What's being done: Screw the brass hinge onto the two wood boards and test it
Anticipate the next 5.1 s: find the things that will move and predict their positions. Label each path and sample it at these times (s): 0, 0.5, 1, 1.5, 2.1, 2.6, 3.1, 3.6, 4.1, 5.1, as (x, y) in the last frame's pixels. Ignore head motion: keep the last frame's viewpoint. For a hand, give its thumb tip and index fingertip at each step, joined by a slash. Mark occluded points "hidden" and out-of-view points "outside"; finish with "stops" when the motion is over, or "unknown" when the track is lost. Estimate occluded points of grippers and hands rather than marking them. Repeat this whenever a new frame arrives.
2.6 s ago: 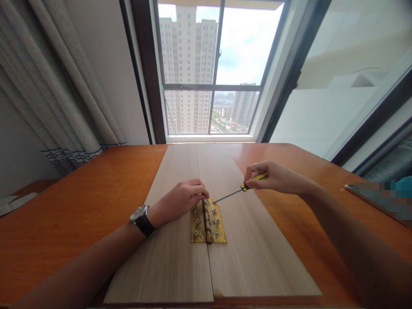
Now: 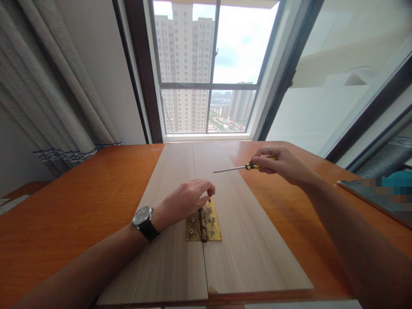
yellow and black screwdriver: (248, 167) (250, 168) (249, 177) (244, 183) (244, 184) (246, 177) (247, 176) (245, 180) (243, 181) (223, 167)
left hand: (207, 196)/(212, 198) (211, 199)/(210, 194) (210, 196)/(208, 192) (210, 197)/(209, 192) (209, 198)/(211, 194) (209, 198)/(211, 191) (209, 198)/(211, 188) (209, 199)/(217, 181) stops
right hand: (250, 161)/(254, 167) (255, 160)/(257, 167) (248, 172)/(253, 177) (240, 183)/(250, 185) (241, 183)/(250, 184) (244, 175)/(250, 178) (245, 173)/(252, 177) (241, 177)/(249, 181) (241, 171)/(252, 182) (224, 150)/(222, 141)

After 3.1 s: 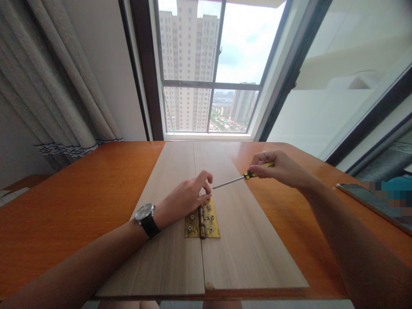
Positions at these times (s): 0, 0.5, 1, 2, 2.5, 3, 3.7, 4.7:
yellow and black screwdriver: (247, 175) (245, 179) (243, 181) (223, 165) (222, 167) (219, 169) (218, 167) (212, 169)
left hand: (208, 196)/(211, 187) (209, 197)/(217, 179) (209, 197)/(220, 181) (207, 198)/(219, 178) (208, 198)/(219, 180) (207, 198)/(219, 180) (205, 191)/(212, 185) (213, 190)/(213, 196)
right hand: (245, 173)/(252, 176) (242, 176)/(249, 180) (241, 171)/(252, 181) (226, 148)/(223, 139) (225, 150)/(224, 135) (223, 153)/(220, 128) (227, 149)/(221, 134) (220, 157)/(214, 137)

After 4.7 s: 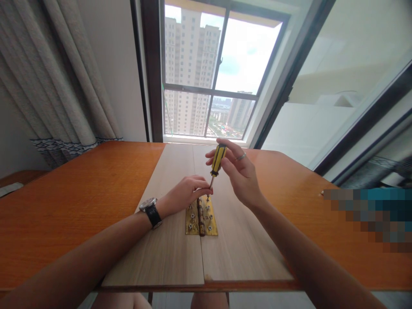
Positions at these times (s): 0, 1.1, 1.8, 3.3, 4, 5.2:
left hand: (213, 191)/(212, 197) (211, 191)/(213, 200) (211, 193)/(213, 198) (210, 198)/(209, 200) (213, 195)/(210, 202) (210, 196)/(202, 201)
right hand: (222, 161)/(218, 142) (212, 165)/(223, 157) (211, 167)/(215, 160) (215, 164)/(216, 148) (223, 157)/(213, 149) (219, 160)/(230, 132)

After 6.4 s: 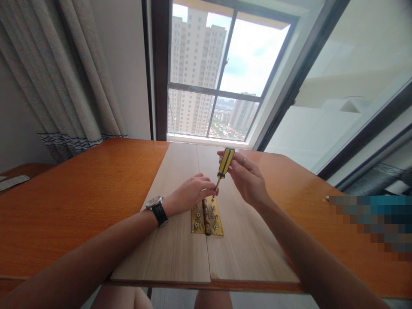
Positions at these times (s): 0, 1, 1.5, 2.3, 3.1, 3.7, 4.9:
right hand: (233, 161)/(219, 156) (224, 165)/(218, 161) (234, 159)/(218, 157) (228, 161)/(214, 162) (217, 171)/(219, 165) (215, 171)/(223, 166) (215, 179)/(206, 178)

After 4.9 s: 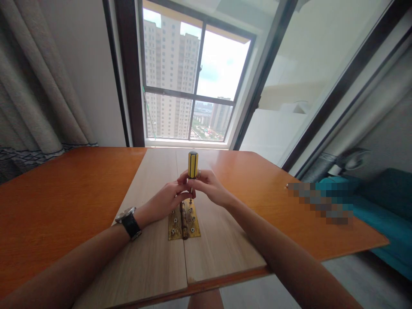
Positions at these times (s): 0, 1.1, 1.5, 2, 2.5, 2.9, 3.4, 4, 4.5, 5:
right hand: (187, 181)/(180, 182) (190, 189)/(188, 181) (192, 189)/(189, 180) (195, 184)/(185, 180) (191, 190)/(186, 184) (190, 192)/(190, 182) (194, 184)/(187, 181) (195, 180)/(187, 180) (188, 192)/(189, 183) (191, 188)/(188, 182)

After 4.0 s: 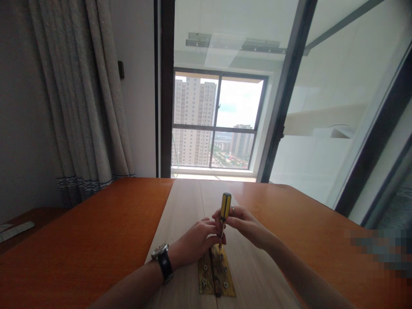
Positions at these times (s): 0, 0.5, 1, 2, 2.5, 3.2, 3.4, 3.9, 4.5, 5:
right hand: (225, 222)/(216, 221) (218, 235)/(218, 223) (221, 231)/(217, 223) (220, 235)/(217, 224) (220, 233)/(220, 222) (219, 231)/(220, 224) (223, 225)/(214, 222) (219, 233)/(219, 224) (224, 229)/(216, 227) (219, 230)/(223, 224)

